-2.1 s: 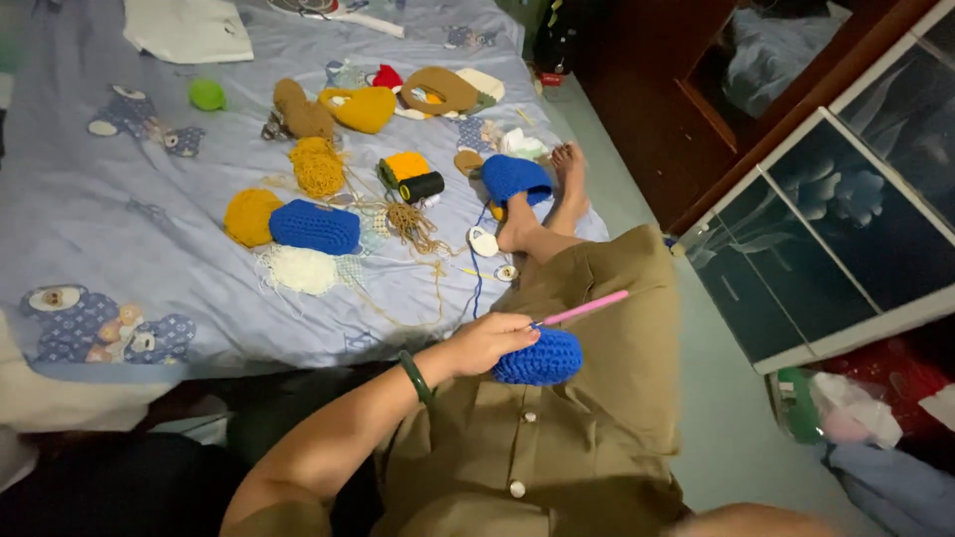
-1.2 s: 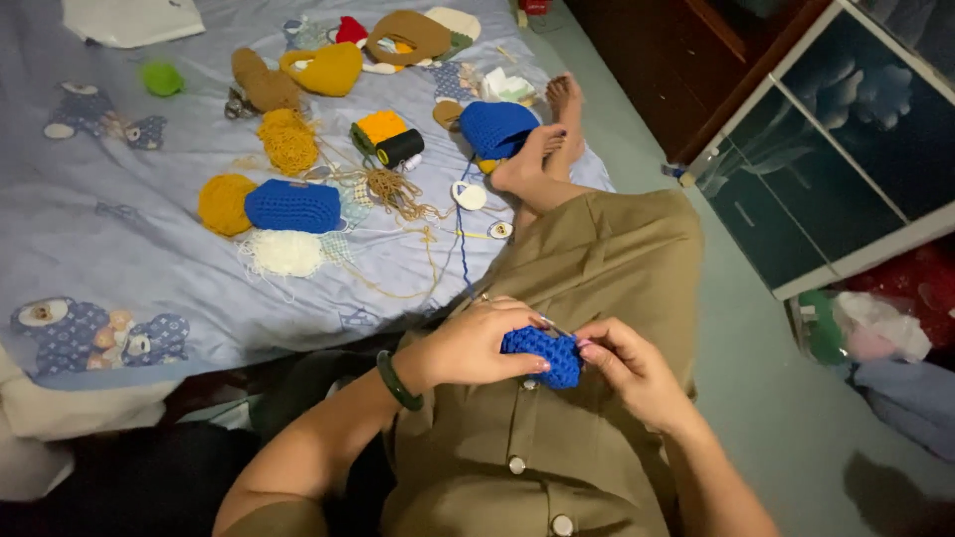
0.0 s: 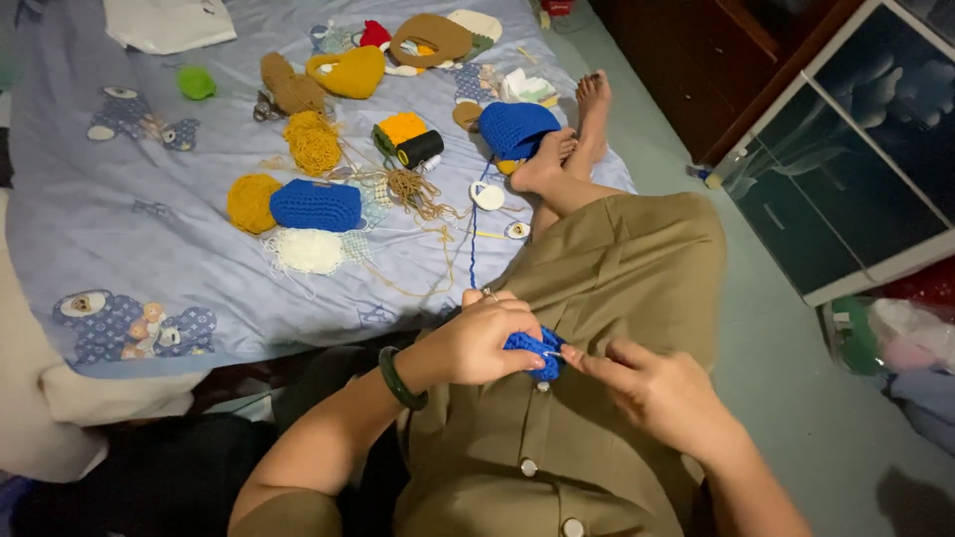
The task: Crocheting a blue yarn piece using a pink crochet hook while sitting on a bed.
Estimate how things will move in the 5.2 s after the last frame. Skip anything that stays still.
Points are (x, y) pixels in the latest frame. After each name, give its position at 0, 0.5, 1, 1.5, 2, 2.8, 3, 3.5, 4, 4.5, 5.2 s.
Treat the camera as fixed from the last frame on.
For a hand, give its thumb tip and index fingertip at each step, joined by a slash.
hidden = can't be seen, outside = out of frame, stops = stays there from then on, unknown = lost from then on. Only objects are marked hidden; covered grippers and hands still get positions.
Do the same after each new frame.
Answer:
small blue crochet piece: (536, 354) (510, 283) (525, 288) (559, 364) (559, 374) (564, 362) (562, 365) (552, 373) (554, 399) (558, 401) (542, 360)
pink crochet hook: (576, 359) (558, 328) (556, 313) (611, 370) (594, 366) (591, 353) (590, 353) (590, 362) (619, 397) (578, 381) (578, 372)
left hand: (542, 363)/(534, 354) (528, 325)/(516, 335) (552, 325)/(536, 311) (554, 381)/(553, 373) (555, 382)/(556, 376) (569, 371)/(573, 323) (574, 361)/(565, 320) (558, 375)/(542, 365) (556, 404)/(544, 392) (565, 421)/(539, 404) (547, 376)/(532, 370)
right hand: (613, 378)/(570, 352) (600, 354)/(558, 323) (576, 332)/(554, 313) (639, 378)/(593, 360) (603, 371)/(583, 350) (599, 366)/(578, 346) (593, 362)/(581, 354) (627, 376)/(600, 360) (631, 393)/(631, 409) (589, 390)/(569, 372) (627, 381)/(577, 365)

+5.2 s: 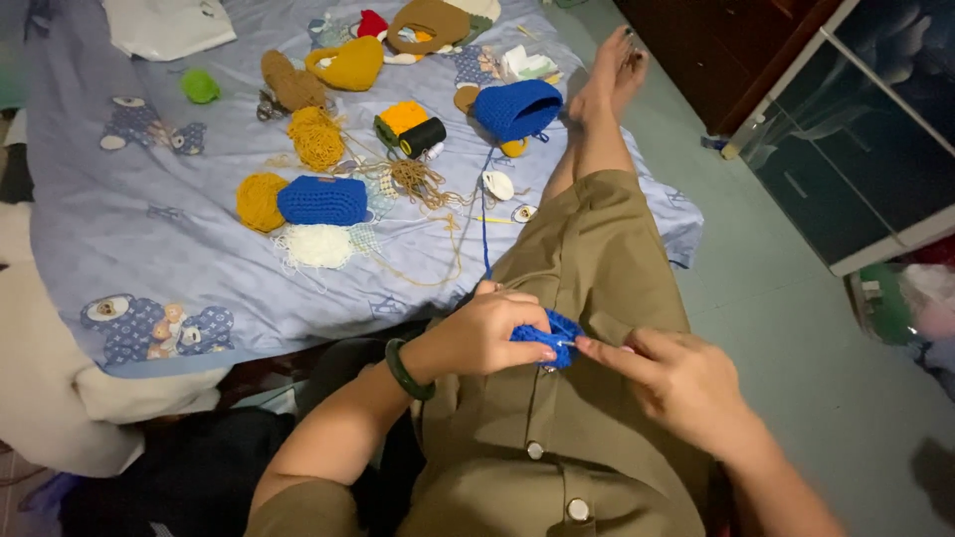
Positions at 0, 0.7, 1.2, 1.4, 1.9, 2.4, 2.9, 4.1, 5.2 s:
small blue crochet piece: (548, 339) (563, 323) (581, 351) (573, 337) (574, 333) (569, 365) (567, 384) (559, 339) (586, 352)
pink crochet hook: (585, 349) (610, 333) (608, 349) (603, 353) (608, 341) (601, 350) (631, 378) (596, 351) (615, 357)
left hand: (553, 354)/(539, 349) (567, 343)/(563, 331) (572, 367)/(556, 369) (570, 370)/(552, 366) (584, 351)/(589, 306) (582, 363)/(565, 356) (562, 381)/(536, 376) (563, 351)/(553, 353) (577, 366)/(562, 374)
right hand: (635, 356)/(583, 342) (629, 342)/(594, 332) (625, 364)/(600, 343) (619, 367)/(590, 338) (617, 354)/(600, 326) (633, 361)/(608, 346) (652, 380)/(638, 381) (646, 365)/(593, 346) (632, 366)/(606, 349)

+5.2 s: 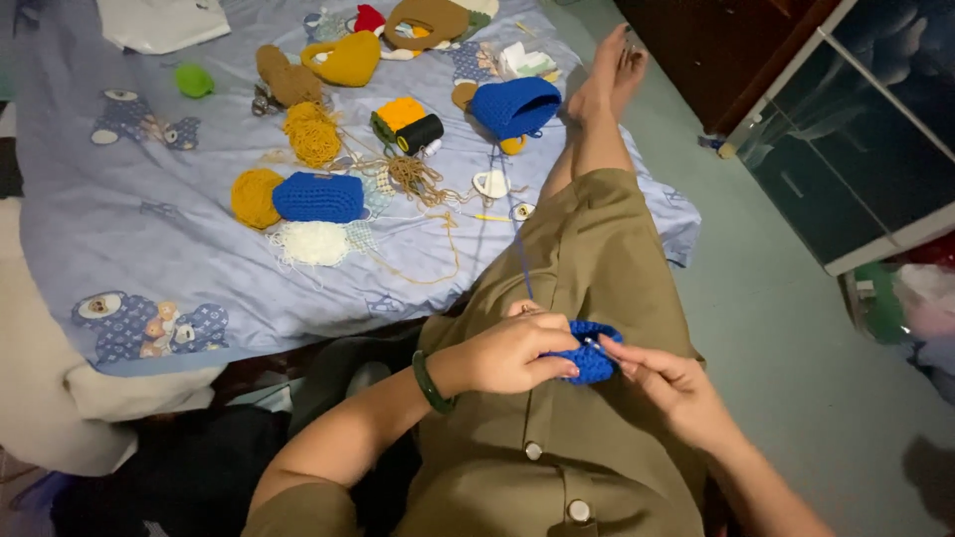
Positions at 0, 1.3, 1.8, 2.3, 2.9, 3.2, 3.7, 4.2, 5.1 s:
small blue crochet piece: (585, 352) (564, 364) (550, 379) (566, 386) (546, 357) (547, 339) (563, 303) (561, 329) (578, 360)
pink crochet hook: (613, 357) (601, 352) (626, 373) (588, 362) (585, 364) (592, 350) (591, 325) (617, 364) (599, 362)
left hand: (575, 367)/(560, 374) (575, 361)/(570, 354) (555, 381)/(541, 371) (567, 391)/(534, 381) (541, 361)/(540, 364) (549, 348)/(540, 349) (577, 337)/(565, 326) (555, 370)/(561, 371) (563, 370)/(569, 348)
right hand: (630, 366)/(604, 349) (628, 363)/(608, 352) (642, 375)/(631, 377) (600, 375)/(574, 352) (639, 369)/(583, 359) (629, 362)/(578, 343) (610, 339)/(579, 322) (640, 371)/(587, 361) (627, 377)/(600, 355)

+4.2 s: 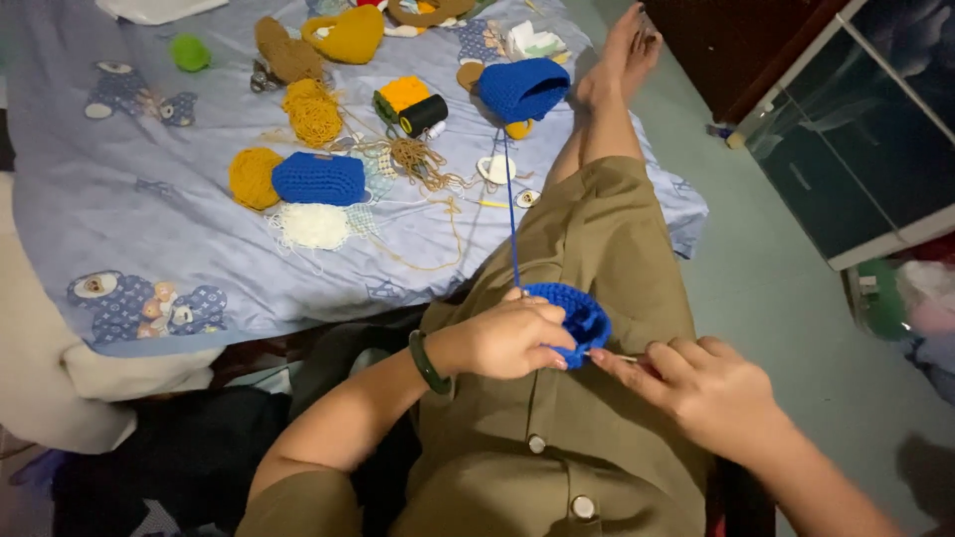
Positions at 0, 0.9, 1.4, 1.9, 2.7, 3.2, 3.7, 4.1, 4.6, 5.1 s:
small blue crochet piece: (570, 321) (586, 353) (584, 349) (562, 354) (585, 320) (571, 359) (551, 370) (584, 367) (580, 346) (571, 305)
pink crochet hook: (627, 358) (608, 355) (611, 357) (606, 348) (610, 343) (614, 352) (628, 365) (617, 355) (598, 322) (565, 218)
left hand: (562, 362)/(568, 362) (571, 362)/(577, 339) (610, 364)/(605, 326) (565, 355)/(556, 346) (601, 346)/(573, 347) (572, 354)/(581, 344) (541, 360)/(540, 365) (582, 394)/(544, 370) (574, 327)/(555, 340) (538, 262)/(559, 265)
right hand: (651, 366)/(597, 354) (636, 370)/(610, 348) (616, 369)/(610, 345) (644, 360)/(613, 348) (621, 356)/(618, 351) (631, 367)/(620, 358) (647, 371)/(643, 368) (627, 363)/(620, 354) (634, 326)/(614, 314) (588, 373)/(638, 276)

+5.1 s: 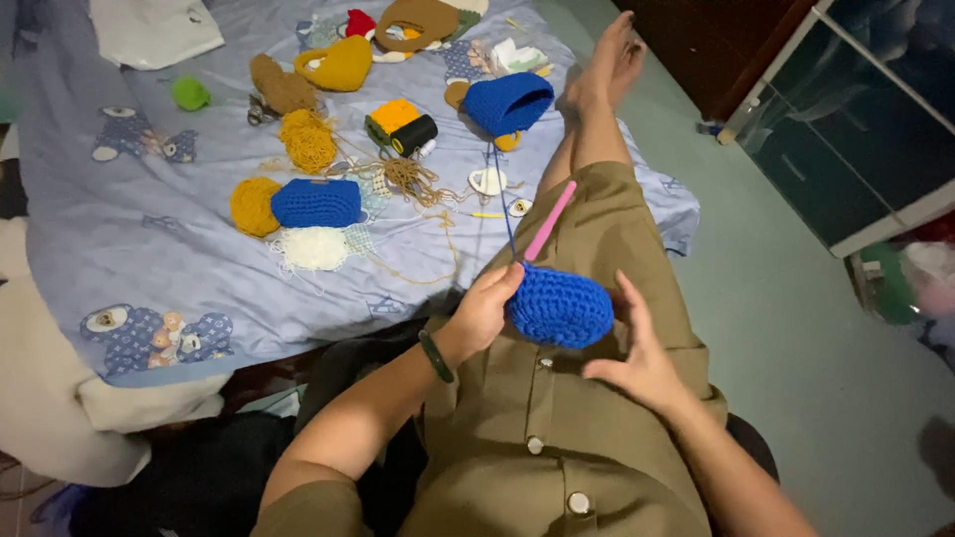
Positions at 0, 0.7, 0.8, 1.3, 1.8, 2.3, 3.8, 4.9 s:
small blue crochet piece: (560, 307) (570, 340) (570, 340) (452, 278) (457, 263) (534, 311) (536, 121) (552, 140)
pink crochet hook: (548, 224) (562, 266) (563, 263) (408, 171) (399, 180) (571, 400) (473, 91) (532, 75)
left hand: (525, 267)/(546, 269) (546, 293)/(558, 308) (541, 293)/(553, 303) (406, 210)/(416, 262) (377, 212)/(415, 244) (513, 381)/(490, 344) (481, 111)/(504, 110) (524, 113)/(543, 117)
right hand: (581, 373)/(623, 274) (569, 351)/(597, 301) (582, 359)/(605, 299) (631, 288)/(600, 293) (600, 259)/(541, 283) (519, 243)/(516, 276) (547, 122)/(563, 105) (561, 131)/(560, 103)

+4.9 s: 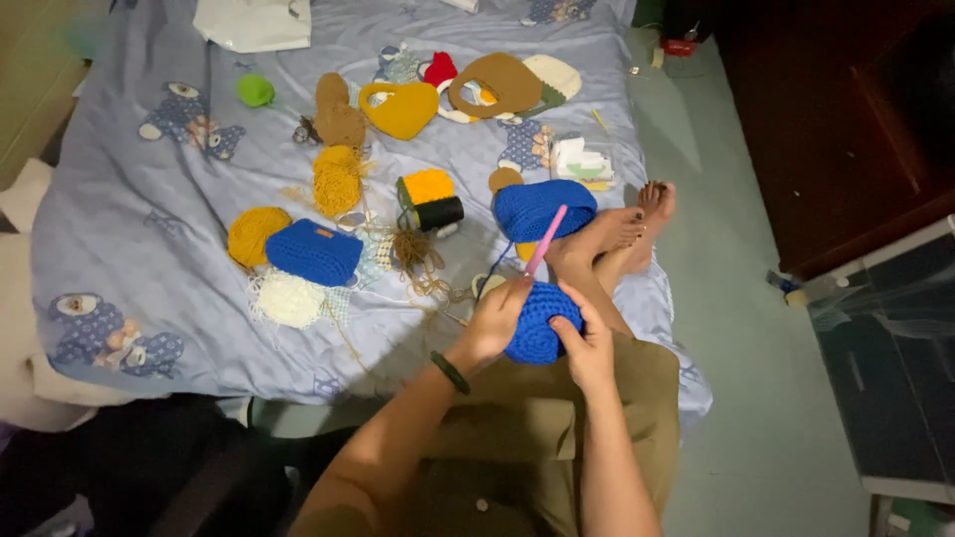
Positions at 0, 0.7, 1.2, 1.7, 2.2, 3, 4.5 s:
small blue crochet piece: (539, 322) (535, 343) (523, 331) (568, 390) (589, 438) (552, 419) (507, 458)
pink crochet hook: (545, 243) (553, 263) (545, 261) (595, 388) (635, 454) (597, 440) (535, 486)
left hand: (519, 283)/(540, 291) (537, 284)/(535, 315) (525, 283)/(526, 308) (575, 403)/(564, 384) (579, 448)/(576, 443) (558, 419)/(560, 410) (516, 473)/(507, 455)
right hand: (552, 316)/(566, 283) (530, 327)/(540, 299) (511, 335)/(546, 295) (595, 397)/(597, 391) (633, 466)/(626, 444) (634, 461)/(594, 428) (567, 503)/(534, 470)

